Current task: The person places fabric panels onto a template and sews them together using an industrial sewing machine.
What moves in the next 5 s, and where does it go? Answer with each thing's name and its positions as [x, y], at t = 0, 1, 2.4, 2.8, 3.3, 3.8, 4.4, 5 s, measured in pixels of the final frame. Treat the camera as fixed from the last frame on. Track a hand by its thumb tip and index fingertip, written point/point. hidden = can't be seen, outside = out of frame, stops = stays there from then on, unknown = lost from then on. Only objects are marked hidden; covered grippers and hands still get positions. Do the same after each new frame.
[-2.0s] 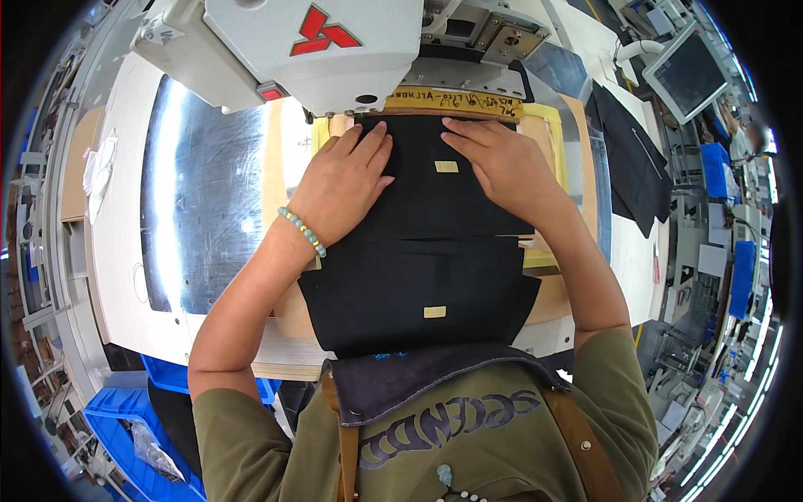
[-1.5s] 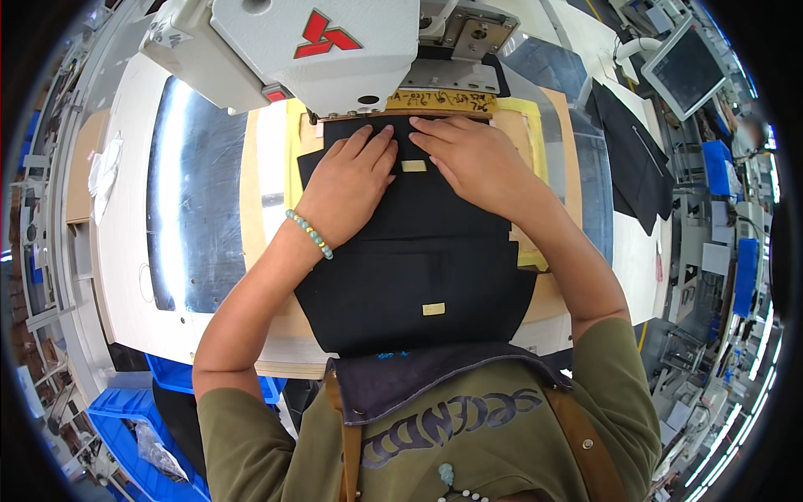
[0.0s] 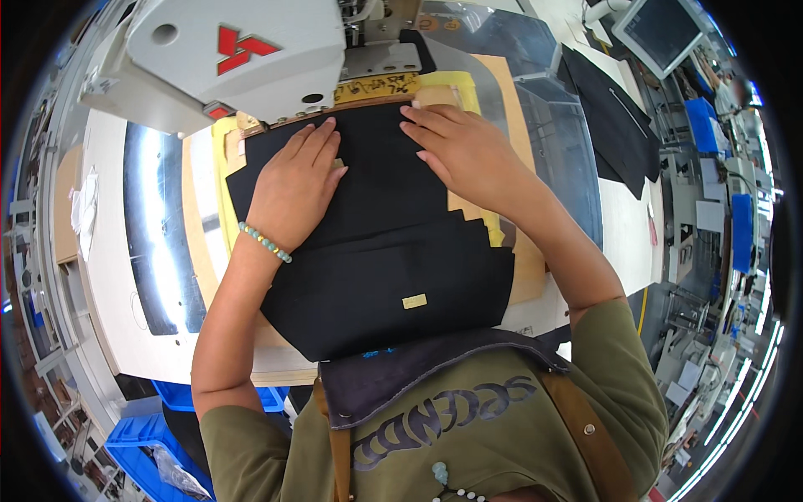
black fabric panel with yellow sticker: [358, 176] [341, 179] [289, 188] [282, 184] [330, 174] [386, 171] [451, 234] [464, 238]
left hand: [334, 170]/[334, 135] [334, 167]/[328, 134] [329, 165]/[331, 132] [195, 178]/[190, 167] [237, 169]/[227, 146] [281, 162]/[286, 142] [338, 213]/[359, 177] [385, 206]/[401, 192]
right hand: [422, 155]/[409, 127] [417, 154]/[401, 129] [486, 498]/outside [420, 156]/[402, 133] [394, 127]/[412, 127] [449, 125]/[474, 129] [549, 176]/[538, 145] [552, 216]/[543, 175]

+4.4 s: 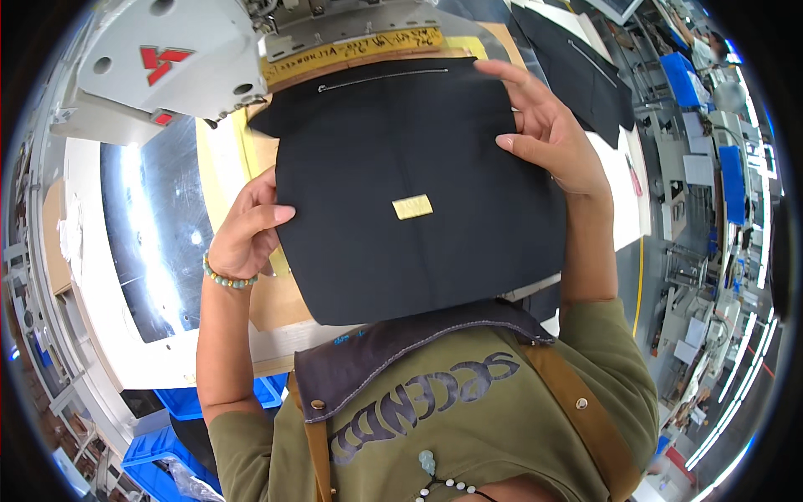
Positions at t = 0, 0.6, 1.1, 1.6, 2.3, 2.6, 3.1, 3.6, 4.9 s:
black fabric panel with yellow sticker: [414, 201] [429, 204] [674, 266] [617, 306] [617, 295] [617, 295] hidden hidden hidden
black fabric panel with zipper: [580, 69] [580, 69] [580, 69] [580, 69] [580, 69] [566, 69] [583, 70] [537, 124] [444, 66]
left hand: [287, 190]/[308, 155] [336, 179]/[354, 165] [384, 193]/[392, 158] [420, 196]/[414, 146] [429, 215]/[429, 166] [328, 243]/[335, 195] [367, 229]/[369, 176] [377, 212]/[392, 181] [363, 117]/[374, 100]
right hand: [499, 121]/[481, 92] [513, 166]/[495, 123] [714, 277]/[730, 270] [630, 306]/[641, 292] [645, 163]/[647, 156] [575, 58]/[580, 42] [622, 57]/[626, 53] [578, 72]/[571, 60] [494, 111]/[493, 102]

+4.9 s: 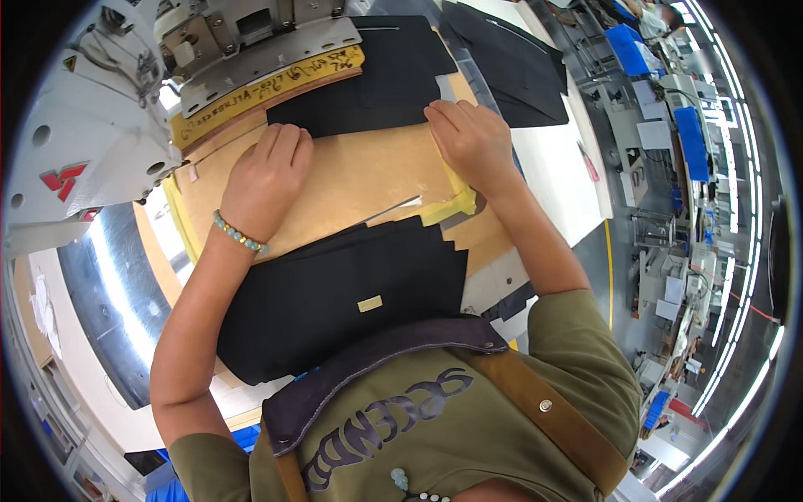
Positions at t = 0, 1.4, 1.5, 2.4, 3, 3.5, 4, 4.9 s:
black fabric panel with zipper: [370, 88] [278, 129] stops
left hand: [292, 156]/[301, 135] [221, 194]/[223, 169] [223, 194]/[227, 170] [225, 196]/[226, 175] [211, 193]/[219, 176] [212, 191]/[218, 176] [214, 198]/[218, 176] [413, 364]/[407, 357]
right hand: [433, 124]/[431, 116] [372, 116]/[363, 106] [372, 110]/[364, 100] [374, 118]/[368, 110] [371, 123]/[362, 108] [372, 120]/[364, 108] [371, 120]/[363, 108] [372, 110]/[366, 104]

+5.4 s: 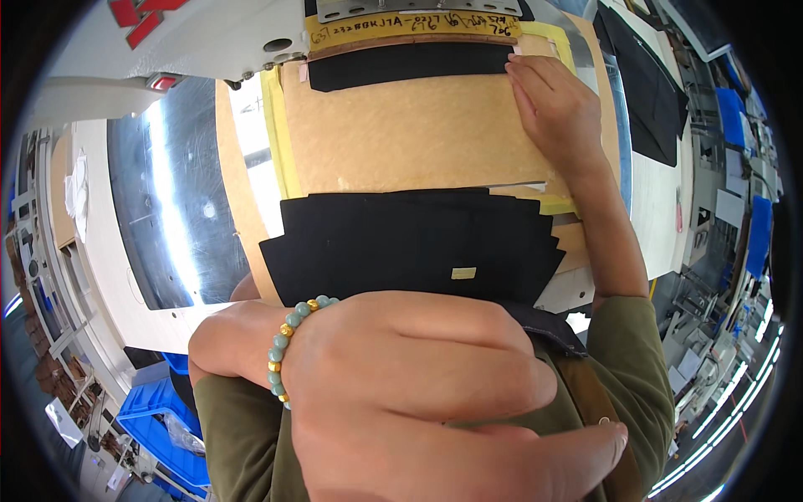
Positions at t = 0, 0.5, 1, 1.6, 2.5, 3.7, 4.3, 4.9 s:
black fabric panel with yellow sticker: [424, 251] [432, 256] [427, 272] [406, 245] [422, 135] [414, 130] [419, 121] [419, 121]
left hand: [480, 355]/[518, 343] [347, 240]/[357, 194] [390, 268]/[400, 243] [350, 297]/[368, 271] [321, 111]/[337, 83] [302, 110]/[320, 79] [306, 108]/[321, 78] [388, 107]/[406, 69]
right hand: [516, 76]/[513, 69] [489, 183]/[492, 166] [463, 268]/[467, 257] [515, 274]/[509, 248] [446, 60]/[453, 58] [432, 49]/[433, 44] [434, 43]/[432, 38] [436, 43]/[435, 42]

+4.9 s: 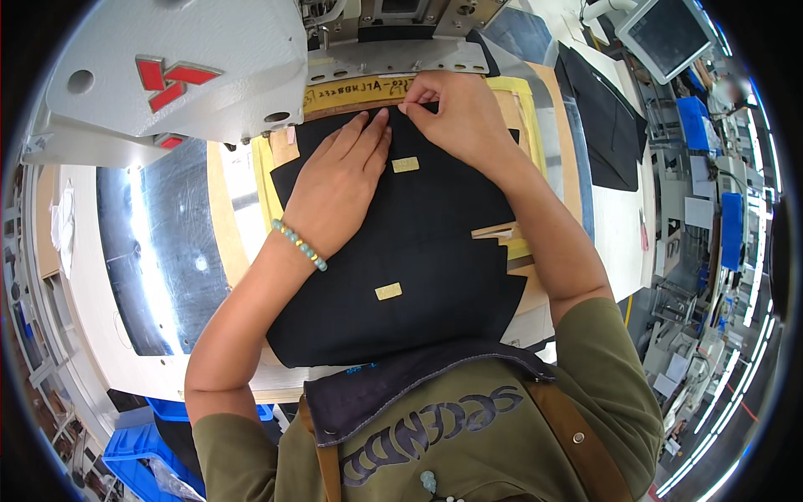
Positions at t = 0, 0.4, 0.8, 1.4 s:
right hand: [411, 106]/[410, 104] [421, 106]/[422, 104] [481, 108]/[476, 98] [429, 148]/[406, 127]

